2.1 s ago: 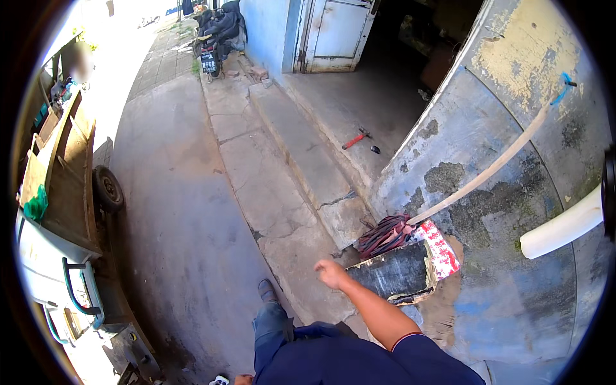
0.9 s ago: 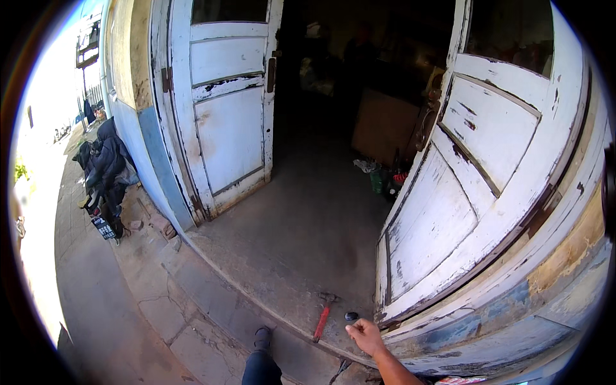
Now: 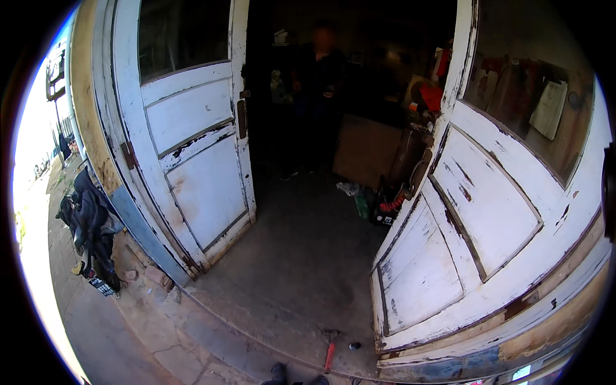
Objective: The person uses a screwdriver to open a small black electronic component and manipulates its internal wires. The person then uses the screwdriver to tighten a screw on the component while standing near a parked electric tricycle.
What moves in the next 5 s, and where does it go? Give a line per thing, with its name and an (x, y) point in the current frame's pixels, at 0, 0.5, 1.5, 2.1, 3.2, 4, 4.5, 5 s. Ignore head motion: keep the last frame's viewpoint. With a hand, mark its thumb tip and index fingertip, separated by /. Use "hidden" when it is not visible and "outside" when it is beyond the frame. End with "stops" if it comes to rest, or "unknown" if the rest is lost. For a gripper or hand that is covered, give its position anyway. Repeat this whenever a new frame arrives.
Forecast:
black handlebar switch with green button and cable: hidden hidden hidden (305, 160) (266, 202) (226, 241) (199, 236) (179, 230)
left hand: (242, 378)/(248, 380) (236, 377)/(241, 378) (195, 338)/(199, 341) (202, 331)/(205, 333) (203, 329)/(204, 330) (217, 259)/(221, 222) (192, 244)/(195, 218) (175, 241)/(187, 221)
right hand: outside/(368, 384) (371, 376)/(371, 376) (313, 287)/(315, 287) (309, 167)/(316, 167) (253, 216)/(267, 193) (242, 236)/(235, 235) (226, 232)/(218, 230) (194, 233)/(190, 231)

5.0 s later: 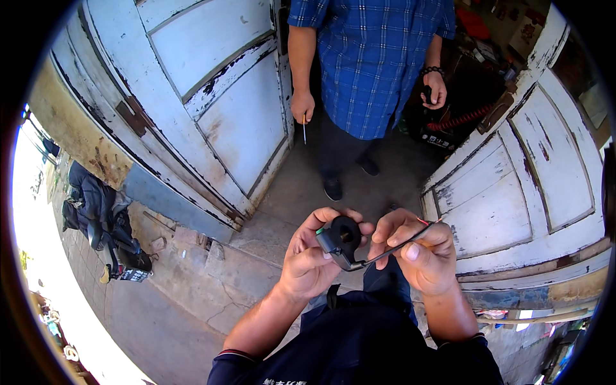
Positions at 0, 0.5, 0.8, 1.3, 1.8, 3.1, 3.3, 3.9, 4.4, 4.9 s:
black handlebar switch with green button and cable: (342, 240) (333, 244) (326, 253) (329, 234) (343, 242) (321, 254) (310, 258) (305, 262) (308, 266) (300, 278)
left hand: (330, 256)/(338, 214) (315, 258)/(322, 223) (316, 258)/(307, 240) (313, 254)/(322, 211) (345, 268)/(333, 220) (320, 268)/(307, 243) (312, 266)/(296, 249) (315, 272)/(290, 256) (316, 275)/(291, 257) (299, 294)/(289, 261)
right hand: (409, 248)/(390, 244) (382, 274)/(371, 264) (366, 283)/(358, 274) (369, 249)/(358, 241) (366, 244)/(356, 231) (364, 238)/(347, 233) (366, 250)/(341, 244) (366, 264)/(340, 253) (371, 258)/(342, 250) (355, 244)/(348, 241)

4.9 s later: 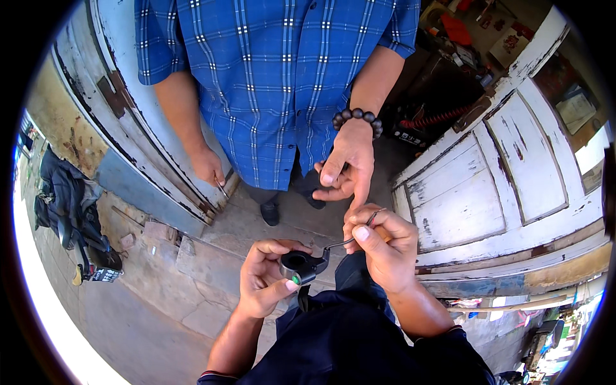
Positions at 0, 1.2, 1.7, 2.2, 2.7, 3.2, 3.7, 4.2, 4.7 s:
black handlebar switch with green button and cable: (301, 267) (413, 257) (445, 284) (434, 294) (413, 280) (433, 303) (471, 329) (463, 362) (474, 378)
left hand: (298, 284)/(285, 250) (417, 275)/(410, 249) (446, 295)/(442, 284) (425, 300)/(427, 294) (405, 288)/(403, 279) (424, 309)/(433, 297) (457, 342)/(469, 317) (459, 365)/(464, 356) (473, 376)/(472, 376)
right hand: (358, 228)/(351, 226) (450, 282)/(447, 283) (470, 298)/(467, 283) (442, 297)/(445, 283) (419, 286)/(427, 274) (430, 317)/(442, 302) (471, 341)/(483, 333) (467, 366)/(467, 362) outside

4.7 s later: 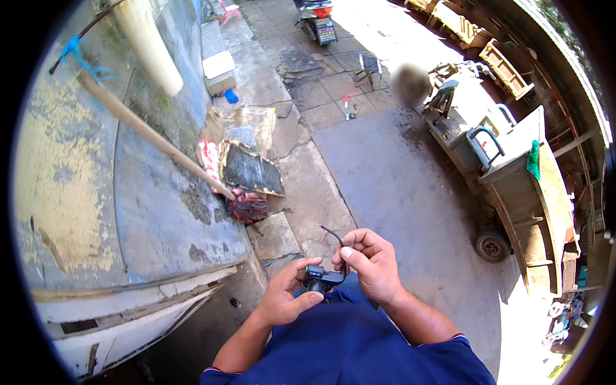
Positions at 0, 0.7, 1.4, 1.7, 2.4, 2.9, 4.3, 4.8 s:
black handlebar switch with green button and cable: (321, 278) (414, 162) (446, 101) (451, 79) (459, 72) stops
left hand: (319, 295)/(316, 260) (409, 167)/(409, 159) (446, 101)/(447, 103) (453, 82)/(453, 84) (457, 71)/(458, 72) (462, 70)/(461, 69) (466, 70)/(466, 70) (465, 69)/(466, 70)
right hand: (343, 249)/(342, 243) (434, 155)/(431, 150) (461, 104)/(460, 103) (465, 85)/(465, 85) (465, 74)/(464, 74) stops

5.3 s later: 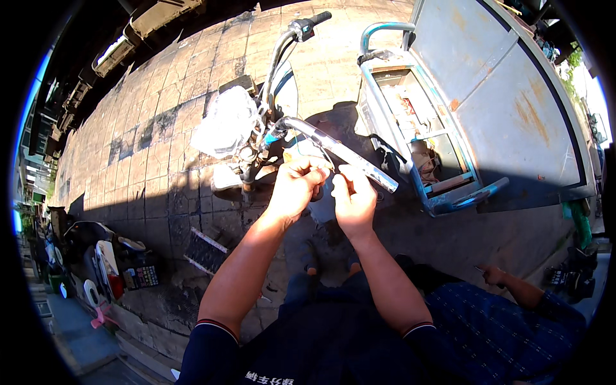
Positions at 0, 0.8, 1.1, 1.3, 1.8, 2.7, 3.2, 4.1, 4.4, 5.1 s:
black handlebar switch with green button and cable: (317, 192) (316, 191) (318, 193) (320, 192) (316, 191) (318, 190) (314, 194) (321, 205) (323, 202) (327, 202)
left hand: (325, 169)/(330, 168) (326, 170)/(329, 170) (325, 170)/(329, 170) (328, 168)/(332, 170) (324, 172)/(330, 171) (324, 172)/(328, 170) (323, 178)/(315, 172) (321, 175)/(325, 172) stops
right hand: (339, 178)/(341, 170) (338, 167)/(335, 178) (338, 175)/(340, 170) (337, 172)/(337, 169) (339, 176)/(338, 172) (347, 175)/(339, 176) (347, 166)/(348, 148) (339, 161)/(336, 154) (334, 164)/(334, 161) (332, 166)/(328, 163)

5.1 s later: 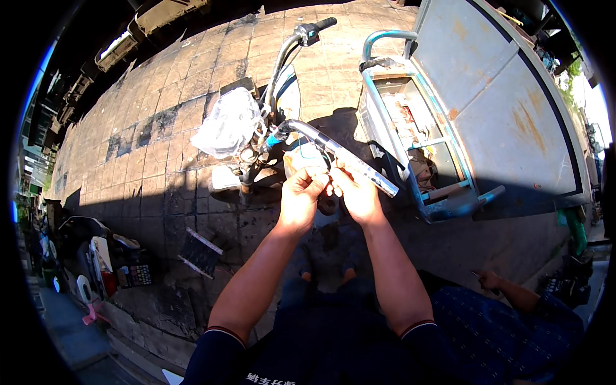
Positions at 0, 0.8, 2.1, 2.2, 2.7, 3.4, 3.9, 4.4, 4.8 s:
black handlebar switch with green button and cable: (327, 205) (322, 189) hidden hidden hidden hidden hidden (311, 200) (321, 208)
left hand: (325, 176)/(328, 172) (279, 150)/(278, 145) (323, 185)/(321, 180) (324, 185)/(321, 180) (326, 184)/(319, 179) (320, 182)/(323, 180) (321, 181)/(324, 178) (329, 213)/(318, 183) (332, 216)/(330, 199)

